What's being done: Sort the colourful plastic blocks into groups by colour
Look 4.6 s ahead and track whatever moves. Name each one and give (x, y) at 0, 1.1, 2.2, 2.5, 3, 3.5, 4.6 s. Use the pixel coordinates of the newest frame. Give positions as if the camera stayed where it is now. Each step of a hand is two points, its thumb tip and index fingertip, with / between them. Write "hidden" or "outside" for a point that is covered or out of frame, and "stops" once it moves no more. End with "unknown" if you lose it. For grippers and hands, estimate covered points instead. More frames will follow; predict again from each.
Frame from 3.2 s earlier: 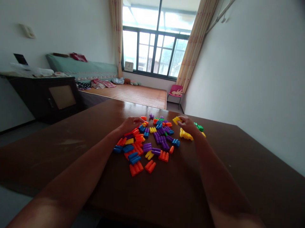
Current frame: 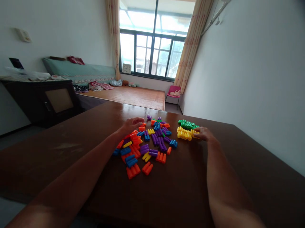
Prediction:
yellow plastic block: (151, 132) (150, 135) (156, 128) (181, 118) (195, 140) (192, 140) (192, 140)
purple plastic block: hidden hidden (151, 132) (147, 133) (145, 136) (145, 136) hidden
left hand: (143, 124)/(144, 121) (142, 126)/(144, 125) (149, 134)/(149, 132) (143, 134)/(144, 132) (142, 135)/(143, 133) (136, 126)/(137, 125) unknown
right hand: (193, 134)/(193, 130) (150, 138)/(148, 132) (153, 129)/(153, 126) (177, 122)/(179, 117) (194, 141)/(195, 137) (192, 139)/(196, 139) (159, 135)/(158, 133)

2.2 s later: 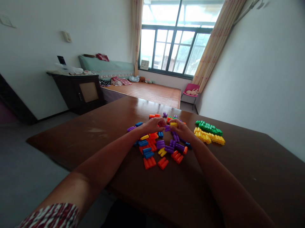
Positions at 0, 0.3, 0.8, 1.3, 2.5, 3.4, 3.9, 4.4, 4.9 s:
yellow plastic block: (173, 125) (201, 117) (215, 143) (212, 143) (212, 143) (212, 143) (212, 143) (212, 143) hidden
purple plastic block: (167, 128) (163, 129) (160, 131) (160, 131) hidden hidden hidden hidden hidden
orange plastic block: hidden hidden hidden hidden hidden hidden hidden (166, 124) (205, 136)
left hand: (166, 130)/(166, 128) (160, 129)/(160, 127) (158, 129)/(159, 128) (153, 120)/(154, 120) unknown
right hand: (170, 125)/(170, 123) (197, 121)/(198, 117) (213, 145)/(214, 140) (211, 142)/(216, 142) (175, 132)/(174, 130) (172, 134)/(172, 132) (172, 132)/(171, 129) (165, 130)/(163, 121) (197, 139)/(197, 134)

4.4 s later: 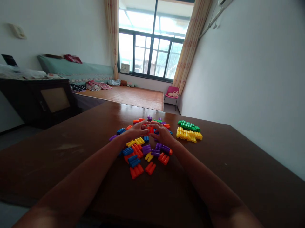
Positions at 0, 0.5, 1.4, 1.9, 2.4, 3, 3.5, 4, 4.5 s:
orange plastic block: (151, 129) (186, 135) (185, 147) (185, 147) (185, 147) (185, 147) (185, 147) (185, 147) (184, 145)
orange plastic block: (163, 159) (163, 159) (163, 159) (163, 158) (195, 150) (194, 151) (193, 153) (192, 150) (187, 153)
left hand: (151, 131)/(152, 125) (146, 121)/(146, 119) (127, 131)/(128, 128) (127, 125)/(130, 127) (128, 125)/(129, 127) (120, 133)/(120, 133) (122, 134)/(122, 136) (122, 128)/(123, 131) (122, 128)/(124, 130)
right hand: (150, 134)/(148, 126) (181, 139)/(179, 134) (189, 142)/(189, 139) (162, 164)/(163, 157) (196, 154)/(194, 147) (182, 148)/(181, 141) (189, 143)/(187, 139) (192, 150)/(191, 143) (187, 155)/(187, 147)

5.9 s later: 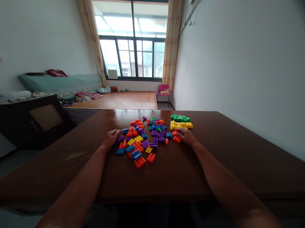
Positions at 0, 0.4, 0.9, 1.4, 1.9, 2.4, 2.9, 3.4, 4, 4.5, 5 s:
orange plastic block: (177, 139) (177, 139) (177, 139) (177, 139) (177, 139) (177, 139) (177, 139) (177, 139) (177, 139) (185, 139) (185, 140)
right hand: (177, 133)/(176, 131) (179, 134)/(181, 135) (179, 140)/(179, 135) (178, 131)/(176, 128) (179, 135)/(176, 133) (169, 126)/(168, 122) (171, 129)/(170, 128) (177, 128)/(177, 129) (181, 137)/(178, 133) (188, 143)/(187, 139) (190, 131)/(189, 132)

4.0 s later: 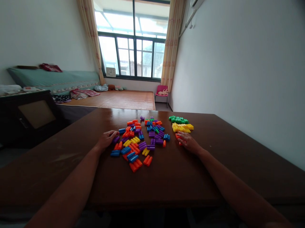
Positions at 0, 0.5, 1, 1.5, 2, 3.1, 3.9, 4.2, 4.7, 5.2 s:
orange plastic block: hidden hidden hidden hidden (138, 137) (185, 135) stops
right hand: (179, 139)/(176, 136) (186, 146)/(185, 142) (188, 134)/(187, 135) (135, 135)/(132, 133) (141, 138)/(136, 133) (186, 138)/(185, 133) (172, 132)/(170, 131) (147, 155)/(145, 154) (132, 164)/(125, 157) (131, 132)/(128, 131)

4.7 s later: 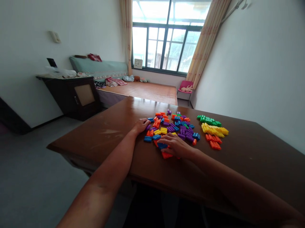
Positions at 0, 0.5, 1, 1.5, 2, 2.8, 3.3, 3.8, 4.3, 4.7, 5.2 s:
orange plastic block: hidden hidden hidden hidden (164, 118) (171, 129) (173, 132) stops
orange plastic block: hidden hidden hidden hidden hidden hidden (156, 126) (157, 126) (176, 126) (225, 131) (213, 135)
left hand: (150, 121)/(150, 123) (150, 122)/(150, 124) (153, 124)/(154, 123) (153, 124)/(154, 125) (153, 124)/(153, 126) (166, 128)/(168, 123) (157, 123)/(157, 119) (158, 127)/(157, 119) (168, 126)/(165, 123) (152, 118)/(150, 119) (153, 120)/(151, 121)
right hand: (164, 151)/(158, 143) (160, 122)/(157, 121) (160, 124)/(157, 120) (162, 122)/(159, 121) (169, 121)/(168, 119) (176, 132)/(174, 126) (178, 130)/(174, 124) (179, 130)/(175, 126) (177, 129)/(175, 121) (220, 133)/(220, 129) (213, 139)/(210, 132)

